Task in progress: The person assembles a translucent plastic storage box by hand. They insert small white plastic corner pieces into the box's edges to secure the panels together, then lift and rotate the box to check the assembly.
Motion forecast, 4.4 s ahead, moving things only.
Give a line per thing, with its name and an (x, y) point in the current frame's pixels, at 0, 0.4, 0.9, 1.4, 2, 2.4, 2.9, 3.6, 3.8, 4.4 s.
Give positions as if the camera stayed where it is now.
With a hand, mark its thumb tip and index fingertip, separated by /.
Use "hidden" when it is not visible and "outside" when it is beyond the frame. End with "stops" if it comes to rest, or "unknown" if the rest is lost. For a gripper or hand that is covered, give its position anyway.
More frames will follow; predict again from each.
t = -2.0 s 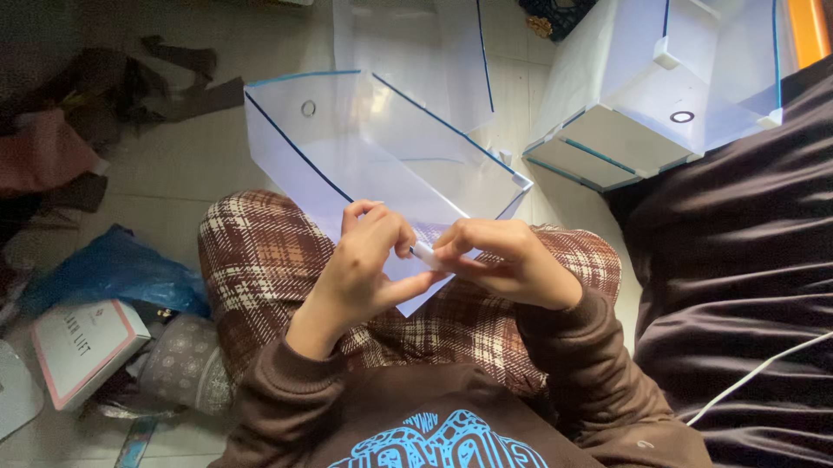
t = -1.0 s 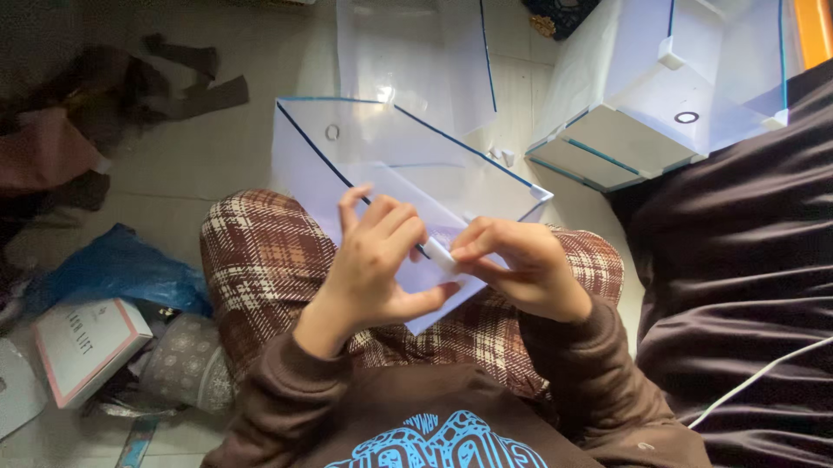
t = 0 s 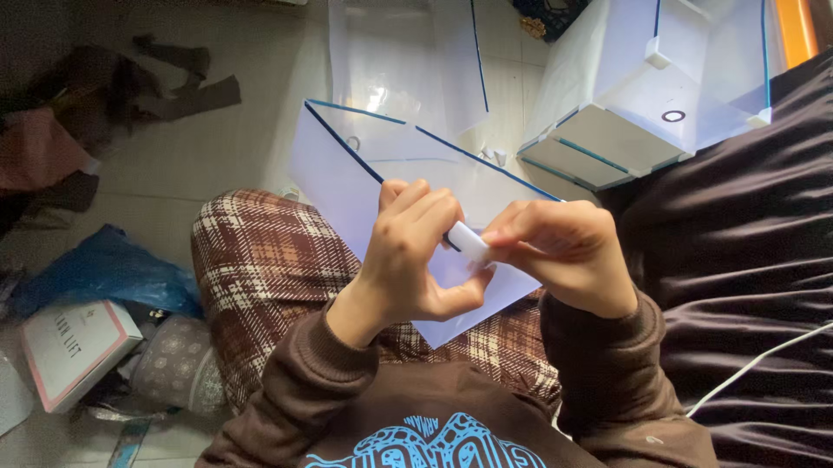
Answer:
translucent plastic storage box with blue edges: (423, 208) (430, 200) (443, 177) (453, 166) (452, 202) (439, 223) (434, 224) (458, 231) (446, 180) (393, 157)
small white plastic corner piece: (469, 243) (451, 277) (441, 280) (443, 270) (467, 263) (513, 263) (518, 257) (646, 222) (724, 172) (566, 50)
left hand: (485, 271)/(448, 235) (462, 305)/(438, 261) (447, 296)/(436, 269) (448, 288)/(440, 264) (469, 299)/(473, 251) (502, 300)/(523, 246) (511, 347)/(518, 239) (274, 164)/(266, 109) (220, 173)/(217, 67) (370, 237)/(289, 171)
right hand: (497, 258)/(495, 245) (476, 301)/(469, 284) (460, 296)/(444, 277) (464, 291)/(456, 270) (479, 292)/(485, 256) (521, 305)/(537, 255) (523, 297)/(538, 255) (678, 266)/(657, 219) (766, 147)/(686, 165) (529, 103)/(524, 94)

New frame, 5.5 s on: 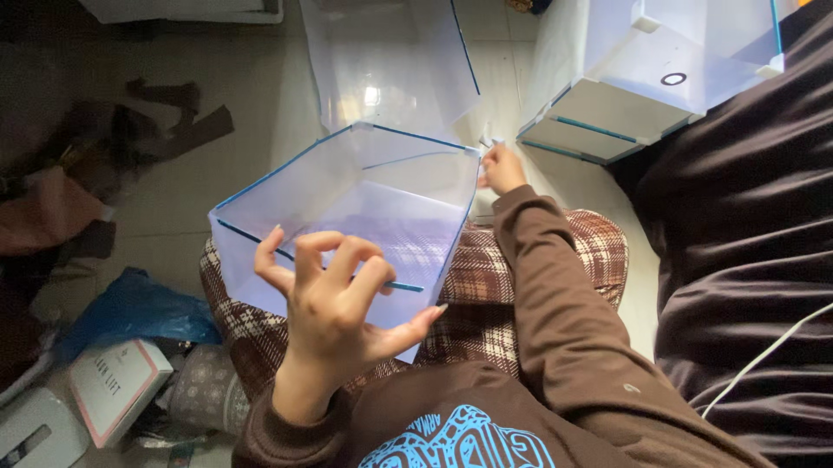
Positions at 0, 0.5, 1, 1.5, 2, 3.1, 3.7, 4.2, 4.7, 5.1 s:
translucent plastic storage box with blue edges: (351, 227) (346, 230) (343, 235) (338, 240) (340, 243) (340, 244) (343, 238) (345, 234) (339, 214) (351, 205)
small white plastic corner piece: (472, 153) (465, 151) (468, 158) (461, 160) (458, 164) (455, 164) (451, 163) (456, 163) (458, 145) (476, 150)
small white plastic corner piece: (487, 161) (467, 200) (418, 282) (401, 277) (396, 275) (397, 268) (393, 272) (393, 273) (378, 277) (377, 280)
left hand: (437, 307)/(383, 290) (423, 297)/(406, 279) (414, 300)/(402, 286) (413, 299)/(376, 271) (413, 298)/(374, 272) (414, 295)/(373, 266) (403, 295)/(369, 262) (402, 297)/(368, 264) (402, 284)/(359, 270) (395, 287)/(367, 260)
right hand: (483, 151)/(481, 152) (490, 194)/(481, 197) (426, 310)/(415, 276) (415, 286)/(411, 273) (410, 291)/(420, 273) (413, 277)/(418, 266) (418, 281)/(401, 270) (415, 273)/(410, 267) (405, 281)/(393, 273) (399, 286)/(387, 275)

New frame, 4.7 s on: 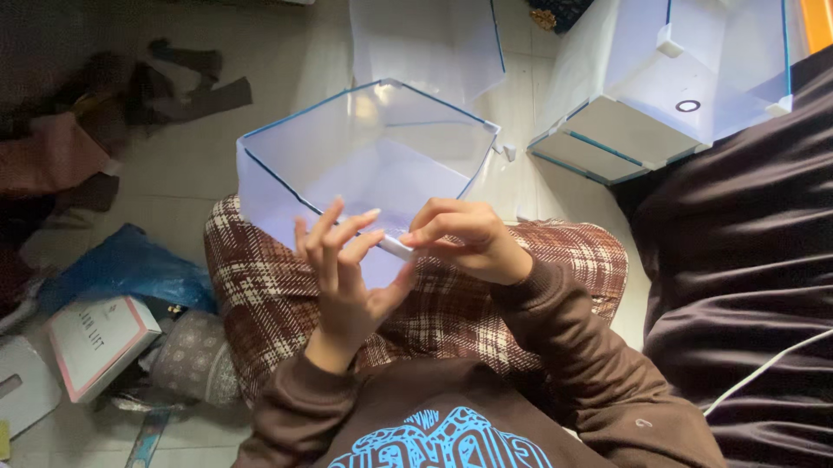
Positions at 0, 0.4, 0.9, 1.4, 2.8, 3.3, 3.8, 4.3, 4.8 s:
translucent plastic storage box with blue edges: (367, 179) (380, 171) (412, 225) (446, 213) (470, 189) (479, 178) (489, 177) stops
small white plastic corner piece: (492, 127) (510, 133) (555, 182) (582, 178) (604, 166) (613, 179) (623, 183) (616, 157) (618, 139)
small white plastic corner piece: (396, 246) (395, 248) (436, 243) (455, 246) (454, 272) (443, 273) (455, 269) (481, 273) hidden
left hand: (417, 258)/(379, 235) (410, 259)/(390, 226) (451, 274)/(418, 212) (470, 272)/(450, 221) (471, 300)/(423, 261) (446, 286)/(410, 244) (442, 285)/(418, 236) (424, 280)/(405, 248) (425, 263)/(394, 250)
right hand: (421, 254)/(412, 244) (415, 257)/(407, 243) (462, 257)/(451, 238) (478, 261)/(468, 242) (464, 288)/(462, 271) (456, 289)/(449, 276) (464, 284)/(454, 267) (470, 311)/(465, 284) (460, 291)/(478, 305)

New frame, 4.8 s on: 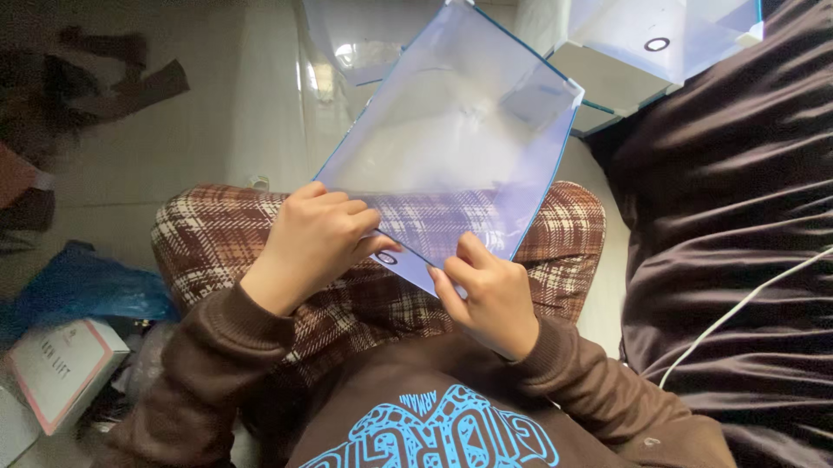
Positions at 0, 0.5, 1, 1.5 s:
translucent plastic storage box with blue edges: (449, 153) (451, 153) (446, 148) (430, 150)
small white plastic corner piece: (575, 91) (575, 87) (570, 82) (558, 69)
left hand: (394, 246)/(359, 237) (388, 251)/(363, 243) (387, 256)/(368, 242) (468, 289)/(435, 263)
right hand: (432, 270)/(453, 282) (429, 276)/(454, 286) (431, 272)/(453, 276) (500, 235)/(490, 216)

